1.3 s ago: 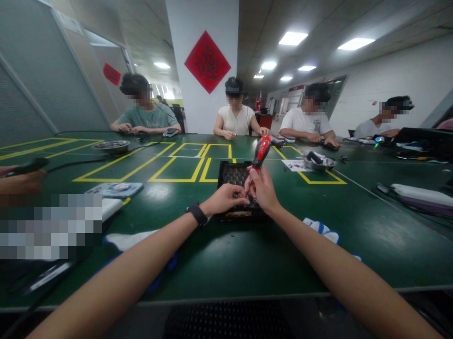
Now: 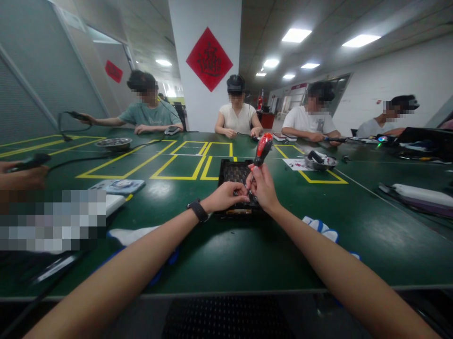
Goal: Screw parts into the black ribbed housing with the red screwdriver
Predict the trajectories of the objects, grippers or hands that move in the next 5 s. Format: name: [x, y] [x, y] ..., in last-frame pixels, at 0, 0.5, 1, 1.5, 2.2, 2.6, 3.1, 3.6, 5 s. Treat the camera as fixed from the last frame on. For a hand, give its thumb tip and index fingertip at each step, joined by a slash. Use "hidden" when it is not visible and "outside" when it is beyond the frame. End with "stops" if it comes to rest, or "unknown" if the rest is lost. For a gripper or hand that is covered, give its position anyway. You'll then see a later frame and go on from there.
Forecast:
red and black screwdriver: [260, 157] [259, 157] [260, 157] [260, 158] [257, 157] [260, 158] [261, 158] [261, 158] [271, 159]
left hand: [250, 200]/[247, 199] [251, 200]/[247, 200] [250, 199]/[247, 199] [251, 200]/[246, 200] [249, 199]/[250, 201] [250, 199]/[246, 200] [251, 198]/[247, 199] [251, 200]/[246, 200] [246, 190]/[247, 191]
right hand: [257, 167]/[251, 168] [258, 167]/[251, 168] [259, 167]/[251, 167] [259, 167]/[251, 168] [258, 167]/[250, 168] [260, 167]/[252, 167] [260, 167]/[252, 168] [259, 167]/[253, 167] [266, 167]/[266, 168]

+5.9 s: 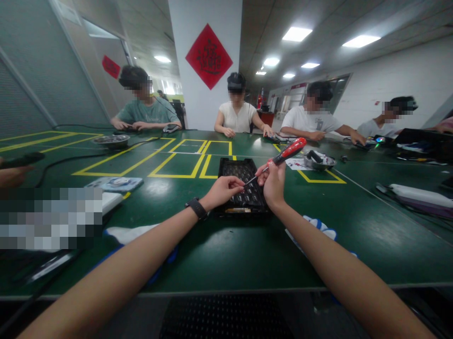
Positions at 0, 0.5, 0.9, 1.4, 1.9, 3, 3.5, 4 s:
red and black screwdriver: [281, 158] [277, 157] [265, 162] [276, 158] [267, 161] [266, 161] [270, 158] [268, 155]
left hand: [245, 188]/[245, 187] [243, 187]/[246, 187] [244, 188]/[245, 190] [243, 180]/[246, 190] [248, 188]/[249, 202] [249, 190]/[248, 205] [250, 190]/[247, 198] [253, 194]/[254, 198]
right hand: [273, 162]/[271, 163] [267, 164]/[266, 162] [254, 175]/[253, 169] [268, 166]/[266, 164] [262, 171]/[259, 171] [260, 172]/[258, 171] [265, 166]/[262, 166] [260, 162]/[255, 165]

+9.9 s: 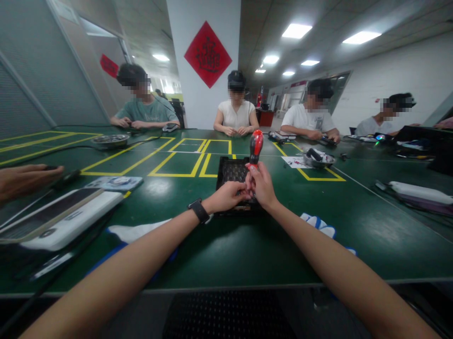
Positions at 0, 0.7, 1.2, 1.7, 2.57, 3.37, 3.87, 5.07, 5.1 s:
red and black screwdriver: [255, 154] [257, 155] [256, 154] [219, 137] [212, 173] stops
black ribbed housing: [239, 186] [239, 186] [239, 186] [239, 186] [238, 184] [243, 171] [264, 164] [352, 197] [354, 197]
small metal bracket: [239, 208] [239, 208] [239, 208] [239, 208] [233, 205] [247, 191] [265, 180] [389, 228] [391, 228]
left hand: [251, 197]/[249, 199] [253, 198]/[249, 198] [253, 195]/[250, 193] [218, 160]/[221, 164] [216, 181]/[209, 186] stops
right hand: [252, 167]/[249, 168] [254, 166]/[250, 166] [255, 164]/[252, 164] [280, 160]/[275, 161] [254, 174]/[255, 173] [259, 163]/[260, 163] [280, 159]/[284, 159] [371, 186]/[375, 184] [371, 185]/[376, 181]

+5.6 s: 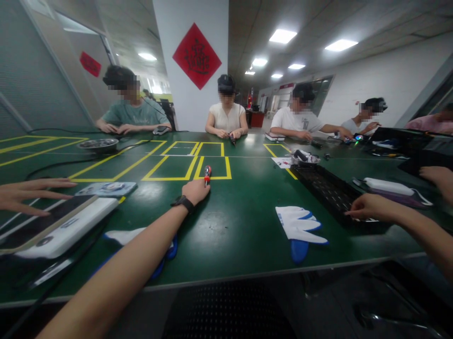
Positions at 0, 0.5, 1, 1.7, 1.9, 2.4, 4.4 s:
right hand: [347, 214]/[355, 220] [345, 215]/[354, 219] [344, 214]/[354, 220] [344, 213]/[355, 220] [346, 213]/[353, 219] [345, 208]/[353, 214] [360, 211]/[363, 212]

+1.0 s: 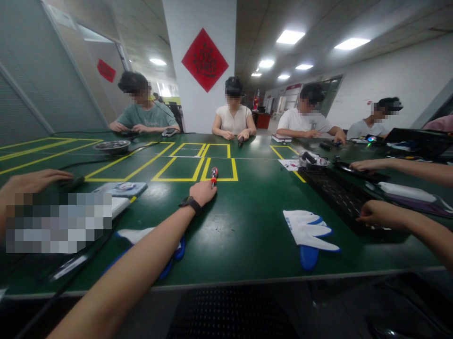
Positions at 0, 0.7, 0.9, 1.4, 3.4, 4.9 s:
right hand: [357, 220]/[369, 227] [358, 220]/[370, 227] [360, 219]/[368, 226] [358, 214]/[367, 220] [376, 218]/[379, 219] [381, 221]/[389, 228]

